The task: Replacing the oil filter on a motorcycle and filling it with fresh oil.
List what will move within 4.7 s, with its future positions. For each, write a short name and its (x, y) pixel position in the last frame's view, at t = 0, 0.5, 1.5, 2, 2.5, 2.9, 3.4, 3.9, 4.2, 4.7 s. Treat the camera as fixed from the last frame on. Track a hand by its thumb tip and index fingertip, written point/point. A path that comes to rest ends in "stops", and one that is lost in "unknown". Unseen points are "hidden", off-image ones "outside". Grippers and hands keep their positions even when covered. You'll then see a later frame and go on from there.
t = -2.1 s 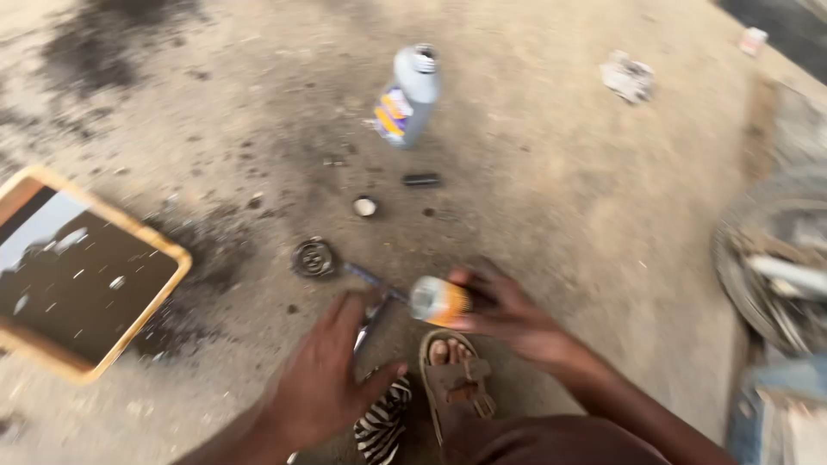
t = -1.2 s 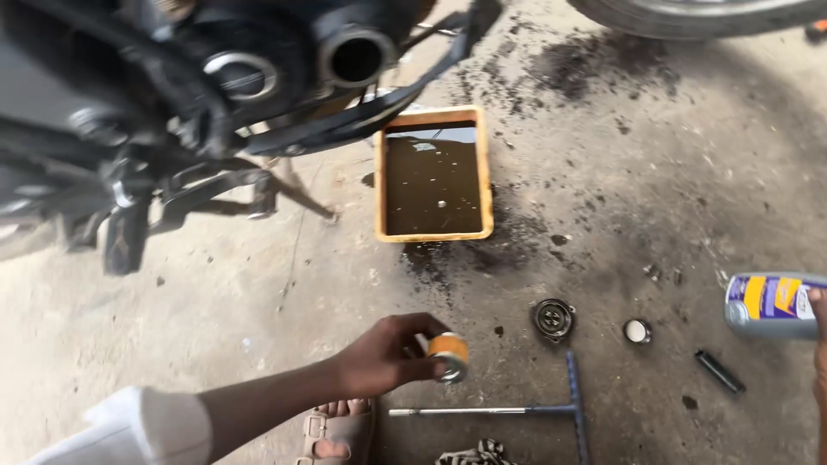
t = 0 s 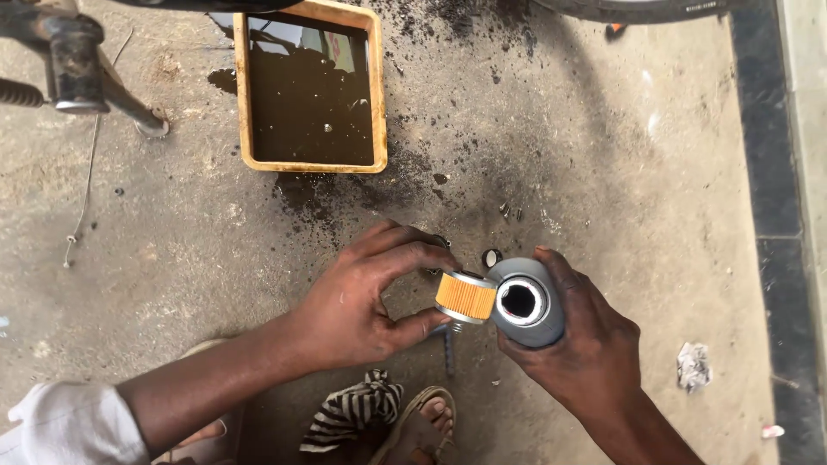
orange pleated oil filter: (465, 297) (454, 286) (450, 273) (445, 271) (443, 277) (447, 283) (447, 282) (438, 278) (433, 272) (435, 266)
grey oil bottle: (525, 302) (515, 289) (512, 283) (509, 281) (509, 286) (506, 288) (504, 285) (500, 280) (501, 275) (503, 273)
left hand: (443, 322)/(450, 266) (442, 315)/(444, 266) (431, 297)/(441, 248) (427, 295)/(441, 245) (435, 317)/(447, 254) (439, 322)/(452, 276) (434, 311)/(446, 253) (435, 309)/(440, 252) (440, 306)/(436, 247) (434, 300)/(430, 239)
right hand: (501, 324)/(547, 245) (501, 313)/(541, 231) (502, 315)/(542, 225) (501, 308)/(541, 224) (491, 313)/(539, 225) (491, 307)/(534, 231) (484, 310)/(530, 230) (489, 304)/(528, 224) (491, 304)/(529, 220) (493, 311)/(535, 217)

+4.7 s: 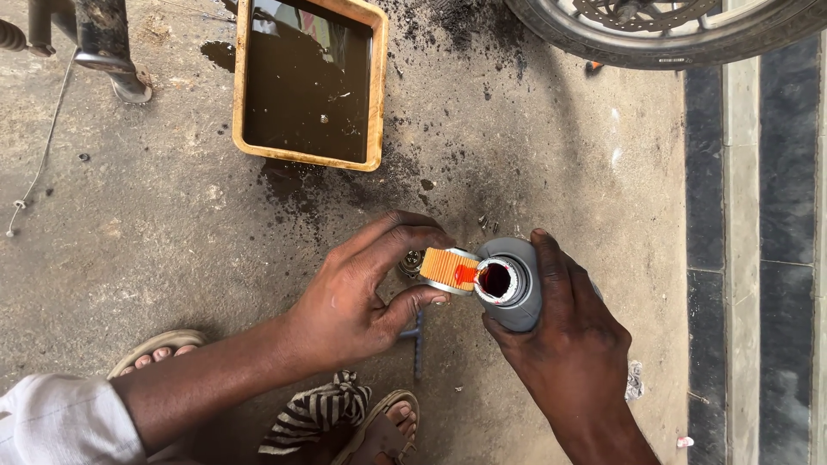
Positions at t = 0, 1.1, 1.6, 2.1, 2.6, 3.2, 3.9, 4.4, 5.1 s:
left hand: (445, 303)/(448, 243) (446, 304)/(461, 228) (455, 299)/(450, 217) (450, 301)/(435, 245) (453, 294)/(445, 217) (447, 295)/(441, 241) (444, 289)/(437, 252) (445, 289)/(440, 248) (444, 280)/(439, 235)

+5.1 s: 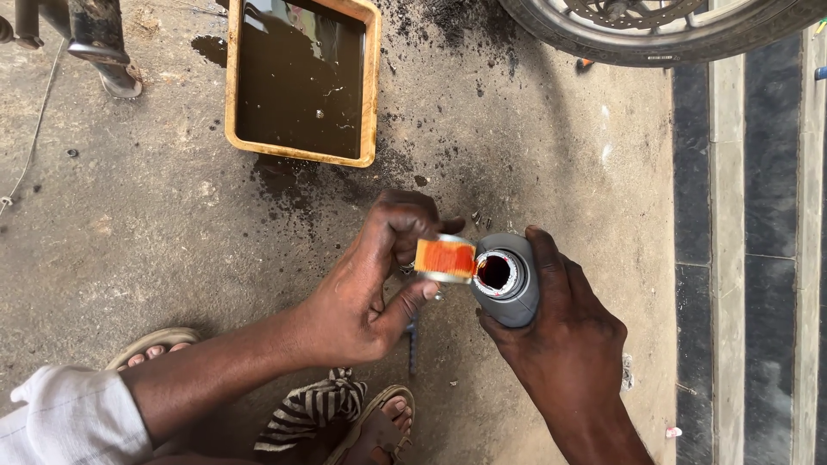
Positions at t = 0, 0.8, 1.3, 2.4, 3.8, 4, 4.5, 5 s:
left hand: (438, 283)/(433, 238) (441, 294)/(435, 224) (442, 294)/(430, 223) (437, 290)/(437, 226) (438, 284)/(431, 218) (436, 287)/(434, 217) (439, 286)/(431, 219) (434, 278)/(420, 217)
right hand: (480, 313)/(538, 229) (485, 312)/(540, 228) (486, 310)/(541, 228) (487, 313)/(542, 226) (488, 308)/(541, 229) (488, 313)/(544, 228) (495, 305)/(548, 226) (488, 312)/(544, 227)

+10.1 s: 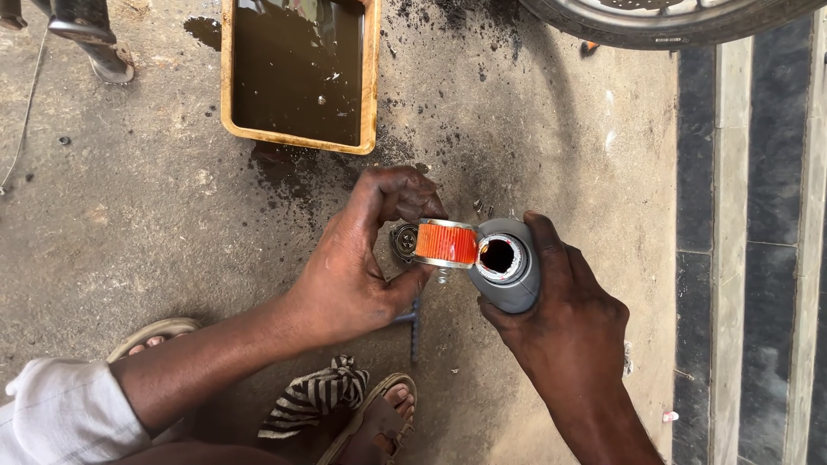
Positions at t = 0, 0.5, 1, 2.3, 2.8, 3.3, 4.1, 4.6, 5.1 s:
orange pleated oil filter: (445, 244) (444, 245) (457, 250) (465, 235) (454, 254) (460, 250) (454, 249) (448, 247) (441, 243)
grey oil bottle: (508, 264) (506, 259) (508, 257) (481, 281) (519, 258) (518, 253) (518, 253) (512, 252) (507, 250)
left hand: (432, 267)/(424, 186) (434, 270)/(430, 195) (448, 284)/(430, 205) (455, 265)/(439, 184) (441, 280)/(436, 202) (448, 298)/(440, 217) (447, 284)/(441, 197) (448, 277)/(426, 169) (443, 272)/(425, 167)
right hand: (483, 301)/(537, 214) (485, 291)/(536, 207) (484, 285)/(536, 207) (458, 313)/(507, 235) (495, 300)/(547, 205) (498, 292)/(556, 197) (491, 292)/(550, 200) (492, 292)/(547, 201) (490, 287)/(542, 197)

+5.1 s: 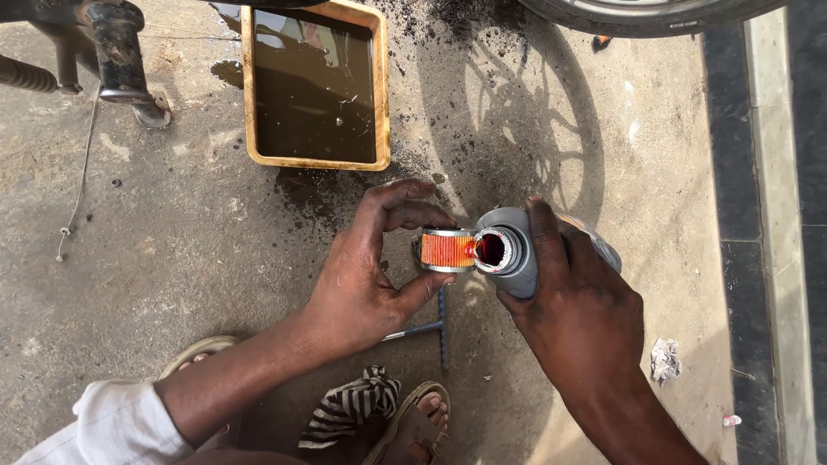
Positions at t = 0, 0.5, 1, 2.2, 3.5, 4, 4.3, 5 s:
left hand: (452, 277)/(426, 183) (446, 277)/(422, 194) (448, 276)/(425, 185) (452, 269)/(421, 184) (440, 270)/(426, 189) (439, 265)/(425, 188) (435, 260)/(420, 187) (442, 267)/(426, 191)

